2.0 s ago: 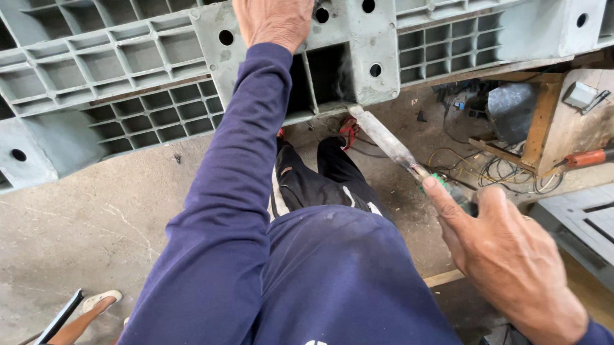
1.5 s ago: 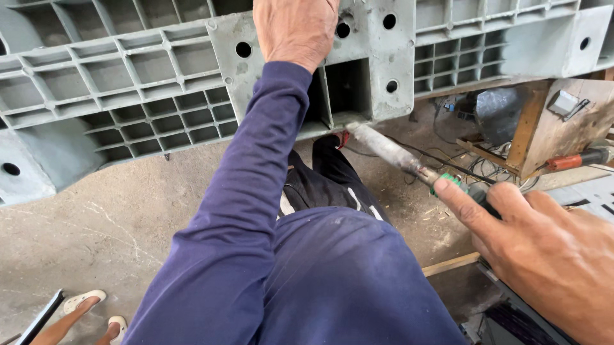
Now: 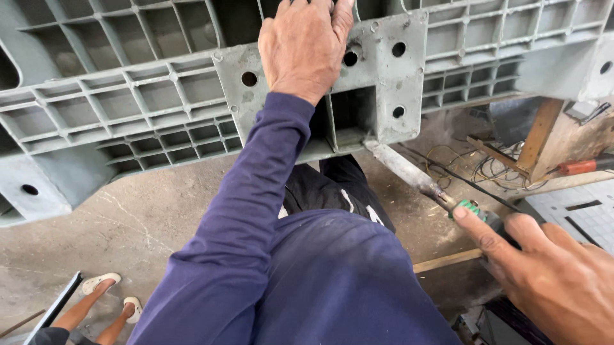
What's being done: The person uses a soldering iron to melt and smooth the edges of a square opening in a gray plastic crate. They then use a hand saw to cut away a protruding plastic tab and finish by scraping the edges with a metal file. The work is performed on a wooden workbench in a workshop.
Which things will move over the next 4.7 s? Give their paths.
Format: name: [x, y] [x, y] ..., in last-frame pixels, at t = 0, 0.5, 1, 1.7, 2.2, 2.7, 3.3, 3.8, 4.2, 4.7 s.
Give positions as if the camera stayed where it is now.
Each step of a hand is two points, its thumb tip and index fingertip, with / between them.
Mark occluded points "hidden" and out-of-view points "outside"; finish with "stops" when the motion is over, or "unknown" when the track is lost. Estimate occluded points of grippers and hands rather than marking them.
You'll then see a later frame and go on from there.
soldering iron with green collar: [444, 200] [446, 201] [491, 156] [467, 144] [448, 131] [441, 129] [474, 132] [451, 198] [415, 213] [383, 219]
left hand: outside/[330, 14] [350, 8]/[324, 29] outside/[321, 20] outside/[312, 1] outside outside outside/[323, 7] unknown
right hand: [496, 269]/[459, 214] [494, 268]/[476, 213] [541, 186]/[522, 159] [525, 137]/[494, 126] [497, 118]/[491, 126] [486, 108]/[479, 122] [528, 111]/[519, 122] [472, 232]/[471, 193] [414, 240]/[430, 216] [379, 239]/[399, 221]

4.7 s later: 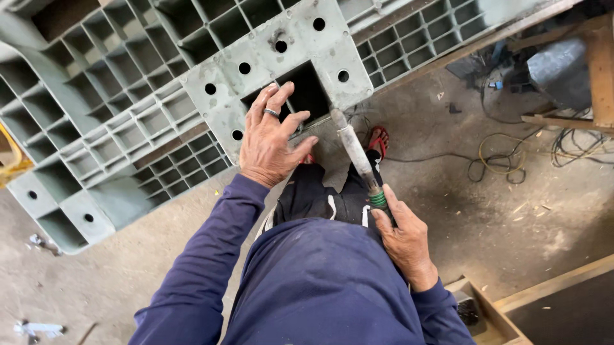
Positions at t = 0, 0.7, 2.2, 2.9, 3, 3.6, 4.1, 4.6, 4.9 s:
soldering iron with green collar: [372, 185] [347, 194] [303, 179] [294, 180] [295, 179] [327, 181] [368, 184] [311, 180] [314, 179]
left hand: [311, 143]/[306, 118] [331, 36]/outside [341, 82]/[347, 57] [342, 84]/[348, 57] [341, 84]/[347, 56] [336, 78]/[343, 56] [334, 75]/[342, 54] [337, 78]/[344, 54] [341, 79]/[347, 54]
right hand: [376, 208]/[389, 182] [338, 215]/[346, 195] [296, 190]/[299, 173] [290, 189]/[283, 173] [289, 189]/[283, 173] [318, 196]/[326, 179] [360, 207]/[379, 184] [305, 189]/[303, 175] [310, 189]/[302, 176]

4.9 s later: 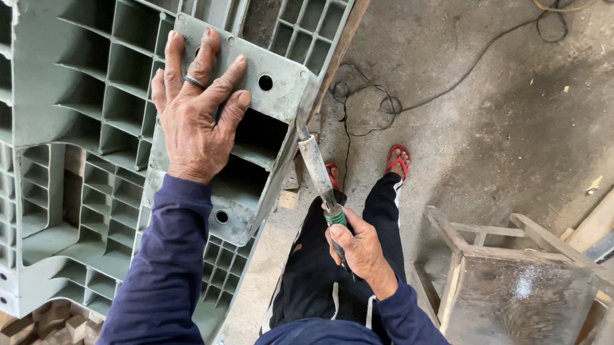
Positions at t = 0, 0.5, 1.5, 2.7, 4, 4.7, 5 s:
soldering iron with green collar: [330, 203] [337, 208] [341, 189] [330, 177] [311, 225] [309, 239] [309, 232]
left hand: [256, 90]/[246, 59] [260, 89]/[248, 55] [252, 94]/[242, 62] [252, 96]/[225, 50] [293, 143]/[283, 86] [291, 142]/[282, 83] [292, 154]/[280, 82]
right hand: [329, 220]/[318, 207] [335, 223]/[325, 214] [340, 203]/[331, 185] [322, 188]/[310, 161] [323, 245]/[306, 229] [317, 260]/[299, 246] [319, 259]/[301, 244]

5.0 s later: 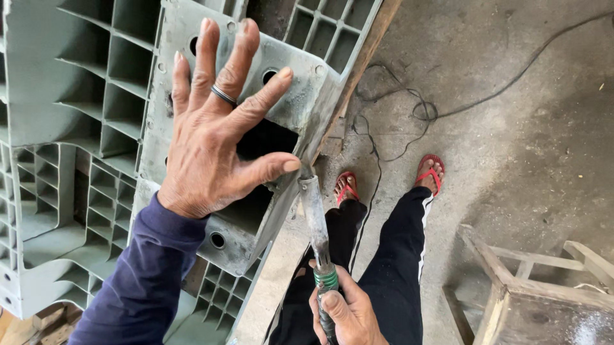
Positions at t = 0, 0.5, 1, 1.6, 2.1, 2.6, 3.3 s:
soldering iron with green collar: [322, 260] [322, 259] [323, 264] [322, 267] [312, 285] [316, 268] [327, 276]
left hand: [300, 174]/[289, 80] [300, 160]/[291, 80] [291, 156]/[293, 100] stops
right hand: [332, 296]/[313, 271] [327, 290]/[313, 267] [333, 296]/[314, 271] [328, 295]/[312, 271] [317, 312]/[304, 285] [319, 297]/[305, 275] [330, 306]/[317, 275]

